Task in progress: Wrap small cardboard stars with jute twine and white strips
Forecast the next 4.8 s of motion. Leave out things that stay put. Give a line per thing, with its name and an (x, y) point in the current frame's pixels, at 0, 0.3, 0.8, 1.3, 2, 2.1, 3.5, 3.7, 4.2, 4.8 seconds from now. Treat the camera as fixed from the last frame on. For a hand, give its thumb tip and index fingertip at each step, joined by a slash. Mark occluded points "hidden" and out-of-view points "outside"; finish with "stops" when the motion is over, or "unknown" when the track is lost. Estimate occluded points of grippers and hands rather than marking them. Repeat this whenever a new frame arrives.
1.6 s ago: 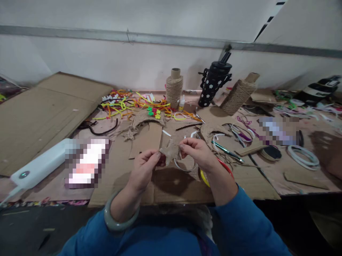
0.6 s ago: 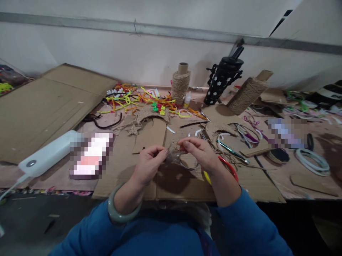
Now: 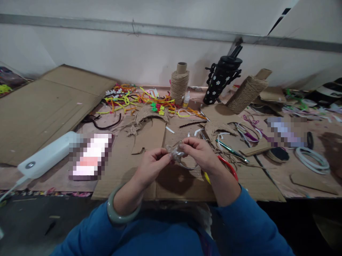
small cardboard star: (176, 152) (174, 153) (175, 152) (173, 147) (171, 146) (171, 147) (174, 146) (176, 145) (170, 150) (148, 169)
left hand: (175, 155)/(173, 159) (173, 154)/(172, 159) (172, 153)/(170, 158) (171, 151)/(171, 153) (168, 149)/(169, 150) (168, 150)/(170, 151) (171, 150)/(170, 153) (167, 146)/(169, 152) (165, 150)/(164, 155) (142, 166)/(143, 173)
right hand: (178, 146)/(179, 149) (177, 149)/(177, 151) (178, 150)/(180, 153) (177, 145)/(179, 147) (175, 149)/(178, 151) (175, 149)/(178, 151) (180, 146)/(179, 149) (181, 143)/(182, 146) (183, 140)/(178, 148) (166, 163)/(167, 170)

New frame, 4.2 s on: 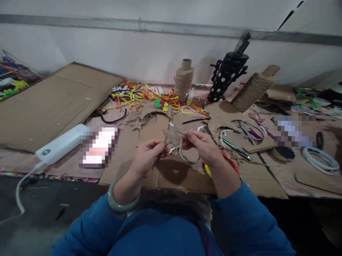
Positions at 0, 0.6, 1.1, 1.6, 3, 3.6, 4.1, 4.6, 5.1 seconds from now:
small cardboard star: (173, 137) (156, 152) (156, 157) (150, 151) stops
thin white tape roll: (190, 154) (190, 154) (190, 154) hidden (183, 165) (185, 165) hidden hidden hidden
left hand: (168, 142)/(167, 147) (146, 157)/(146, 162) (147, 157)/(149, 158) (146, 156)/(148, 157) (164, 165)/(169, 166) (162, 164)/(166, 163) (152, 153)/(156, 156) (160, 162)/(162, 162) (157, 160)/(160, 163)
right hand: (186, 133)/(180, 141) (168, 155)/(169, 162) (167, 162)/(167, 167) (176, 151)/(175, 148) (171, 155)/(168, 155) (175, 147)/(170, 148) (170, 157)/(168, 161) (167, 160)/(165, 164) (168, 160)/(162, 156)

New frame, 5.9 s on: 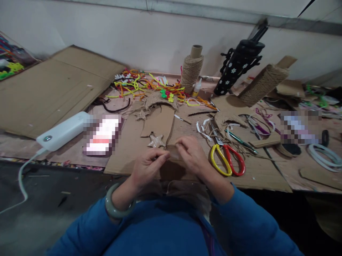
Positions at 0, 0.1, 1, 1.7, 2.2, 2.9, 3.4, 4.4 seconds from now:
small cardboard star: (157, 142) (157, 142) (157, 142) (157, 142) (157, 143) (163, 135) (169, 138) (169, 130)
short white tape strip: hidden (175, 162) (174, 162) hidden hidden hidden (190, 135) (171, 126)
left hand: (168, 157)/(171, 160) (168, 160)/(171, 163) (167, 160)/(169, 165) (140, 149)/(146, 144) (139, 135)/(143, 129) (161, 143)/(161, 139) (166, 138)/(159, 135) (170, 132)/(168, 128)
right hand: (180, 143)/(177, 147) (187, 137)/(182, 140) (186, 139)/(180, 138) (179, 137)/(176, 141) (163, 143)/(167, 153) (184, 135)/(171, 143) (194, 136)/(188, 140) (178, 131)/(174, 128)

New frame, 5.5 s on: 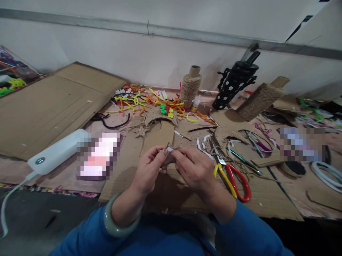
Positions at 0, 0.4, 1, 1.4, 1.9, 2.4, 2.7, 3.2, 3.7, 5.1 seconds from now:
small cardboard star: (168, 156) (163, 156) (170, 157) (171, 157) (172, 158) stops
left hand: (167, 149)/(168, 152) (165, 149)/(161, 150) (168, 150)/(163, 151) (169, 151)/(164, 152) (170, 153)/(166, 154) (172, 153)/(167, 155) (175, 155)/(170, 156) (174, 155)/(168, 155) (178, 161)/(172, 161) (177, 157)/(172, 155)
right hand: (177, 159)/(171, 153) (178, 157)/(175, 155) (178, 155)/(177, 160) (181, 155)/(181, 160) (182, 153)/(182, 159) (176, 155)/(177, 150) (176, 156)/(177, 157) (178, 155)/(175, 155) (176, 160)/(176, 163) (178, 154)/(177, 154)

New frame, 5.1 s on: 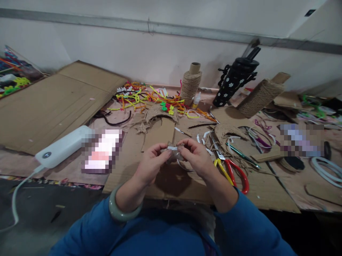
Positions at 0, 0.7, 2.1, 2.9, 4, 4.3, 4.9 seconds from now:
left hand: (177, 151)/(172, 149) (173, 151)/(175, 150) (173, 153)/(179, 156) (174, 153)/(179, 156) (175, 153)/(180, 153) (174, 152)/(175, 153) (172, 153)/(173, 155)
right hand: (178, 148)/(177, 148) (178, 147)/(177, 147) (178, 148)/(175, 151) (177, 148)/(174, 151) (177, 149)/(175, 153) (176, 151)/(174, 155) (176, 151)/(173, 155)

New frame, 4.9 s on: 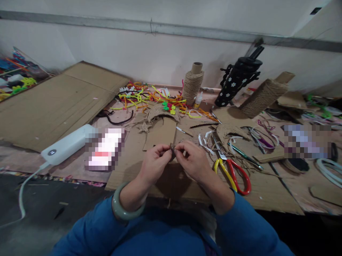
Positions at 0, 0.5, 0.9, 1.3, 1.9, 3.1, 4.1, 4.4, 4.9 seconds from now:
left hand: (174, 152)/(174, 154) (174, 148)/(172, 148) (177, 150)/(177, 151) (177, 151)/(176, 151) (176, 153)/(174, 154) (178, 152)/(179, 151) (177, 153)/(180, 155) stops
right hand: (177, 150)/(175, 154) (186, 141)/(185, 138) (180, 145)/(180, 141) (181, 145)/(180, 141) (181, 144)/(179, 142) (176, 149)/(176, 151) stops

